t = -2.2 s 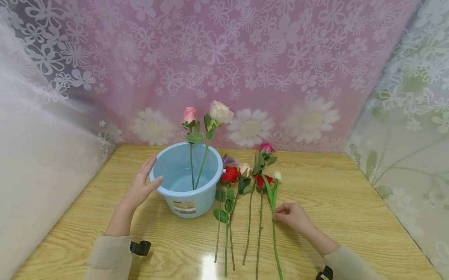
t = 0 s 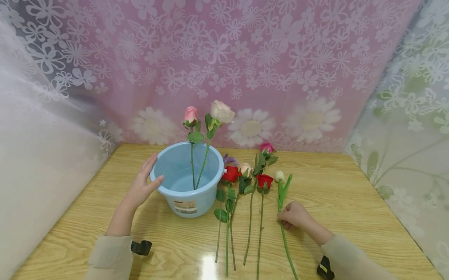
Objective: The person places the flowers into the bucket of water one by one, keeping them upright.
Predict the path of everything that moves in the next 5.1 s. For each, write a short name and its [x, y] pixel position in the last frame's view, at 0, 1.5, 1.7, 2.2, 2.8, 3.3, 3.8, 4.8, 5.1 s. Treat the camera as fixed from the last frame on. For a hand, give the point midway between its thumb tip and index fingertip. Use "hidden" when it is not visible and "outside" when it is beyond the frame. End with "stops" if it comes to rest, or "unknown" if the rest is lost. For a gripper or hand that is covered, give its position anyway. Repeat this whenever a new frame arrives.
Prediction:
white tulip: [281, 217] [280, 209] [281, 206] [277, 197] [264, 181] [253, 166] [240, 156] [229, 115] [227, 112]
right hand: [285, 219] [282, 203] [282, 200] [278, 194] [267, 182] [255, 168] [243, 161] [229, 124] [227, 120]

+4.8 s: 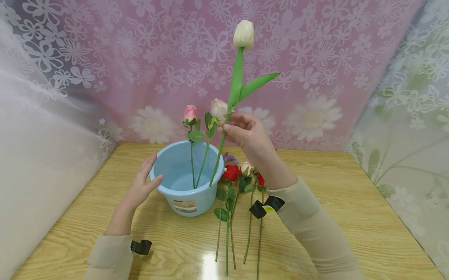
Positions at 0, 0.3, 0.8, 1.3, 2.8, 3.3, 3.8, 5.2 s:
white tulip: [229, 114] [226, 111] [213, 117] [200, 137] [180, 155] [178, 157] [178, 158] [174, 158]
right hand: [229, 123] [226, 119] [213, 124] [203, 143] [186, 165] [185, 167] [186, 167] [209, 159]

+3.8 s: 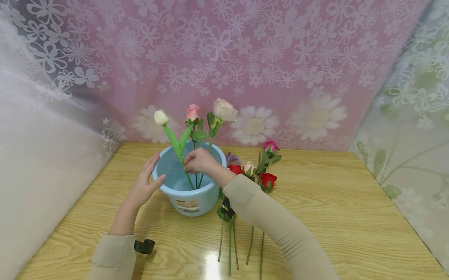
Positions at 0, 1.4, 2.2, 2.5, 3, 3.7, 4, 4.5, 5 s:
right hand: [189, 167] [212, 159] [255, 171] [266, 178] [274, 196] [276, 213] [275, 214] [272, 213] [270, 212]

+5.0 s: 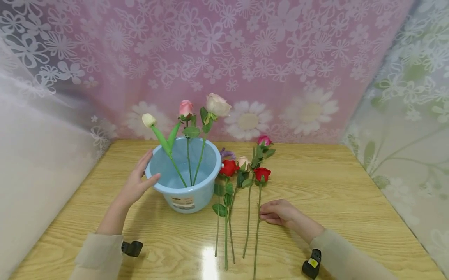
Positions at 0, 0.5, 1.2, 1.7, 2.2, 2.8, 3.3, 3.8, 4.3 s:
red rose with bare stem: [259, 215] [258, 216] [257, 216] [259, 215] [261, 211] [266, 199] [265, 183] [262, 152] [261, 120]
right hand: [265, 207] [263, 207] [260, 208] [262, 207] [267, 200] [272, 185] [273, 168] [270, 140] [266, 115]

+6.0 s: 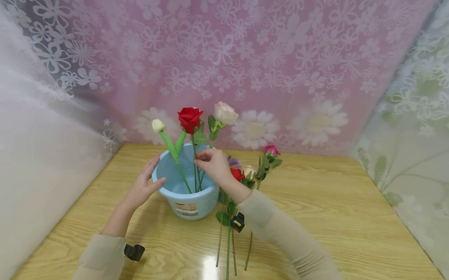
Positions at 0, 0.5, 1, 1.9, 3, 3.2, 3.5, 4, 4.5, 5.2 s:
red rose with bare stem: [195, 154] [193, 152] [193, 151] [192, 151] [182, 153] stops
right hand: [199, 159] [197, 156] [197, 154] [197, 155] [217, 155] [227, 160] [239, 165] [251, 176] [257, 186] [261, 194]

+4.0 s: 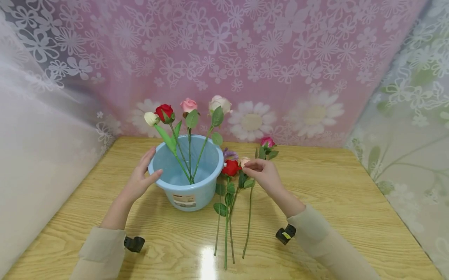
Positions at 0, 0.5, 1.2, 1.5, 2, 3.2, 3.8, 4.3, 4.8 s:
magenta rose: [252, 188] [252, 188] [252, 188] [252, 188] [250, 189] [254, 187] [257, 174] [258, 158] [259, 129]
right hand: [248, 168] [254, 178] [258, 186] [258, 186] [256, 186] [261, 179] [261, 171] [260, 160] [257, 140]

